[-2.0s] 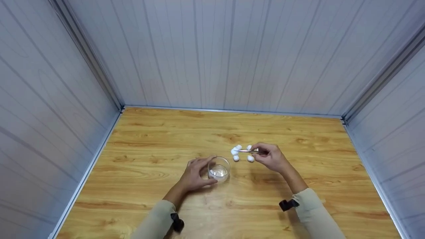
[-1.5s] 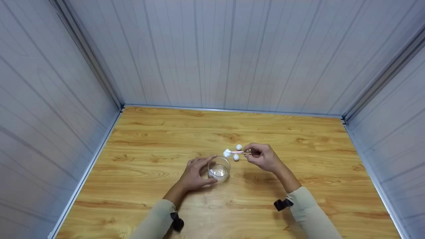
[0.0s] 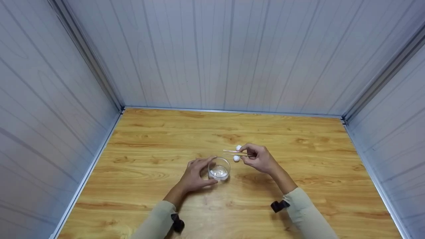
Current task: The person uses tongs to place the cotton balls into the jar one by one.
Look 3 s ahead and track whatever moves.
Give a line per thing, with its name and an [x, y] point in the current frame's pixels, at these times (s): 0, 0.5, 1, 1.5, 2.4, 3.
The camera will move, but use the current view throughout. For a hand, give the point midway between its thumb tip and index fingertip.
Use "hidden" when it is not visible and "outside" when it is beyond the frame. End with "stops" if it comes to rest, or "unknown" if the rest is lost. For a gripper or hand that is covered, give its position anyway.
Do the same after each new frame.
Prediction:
metal tongs: [237, 153] [243, 151] [250, 149] [255, 148] [263, 153] [262, 158]
right hand: [238, 154] [242, 151] [248, 149] [253, 149] [260, 154] [261, 159]

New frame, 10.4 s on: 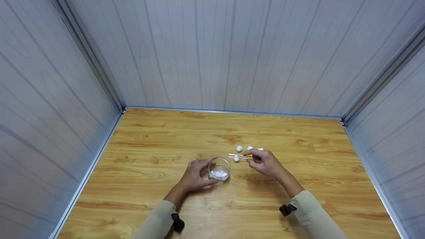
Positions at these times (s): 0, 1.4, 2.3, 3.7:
metal tongs: [242, 157] [248, 150] [246, 152] [249, 160]

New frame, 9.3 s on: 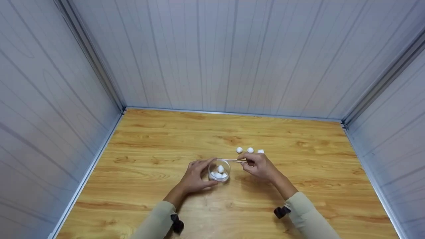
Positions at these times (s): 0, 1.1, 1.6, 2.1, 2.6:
metal tongs: [237, 161] [245, 156] [247, 156] [251, 152] [253, 151]
right hand: [238, 161] [244, 156] [247, 156] [252, 154] [253, 152]

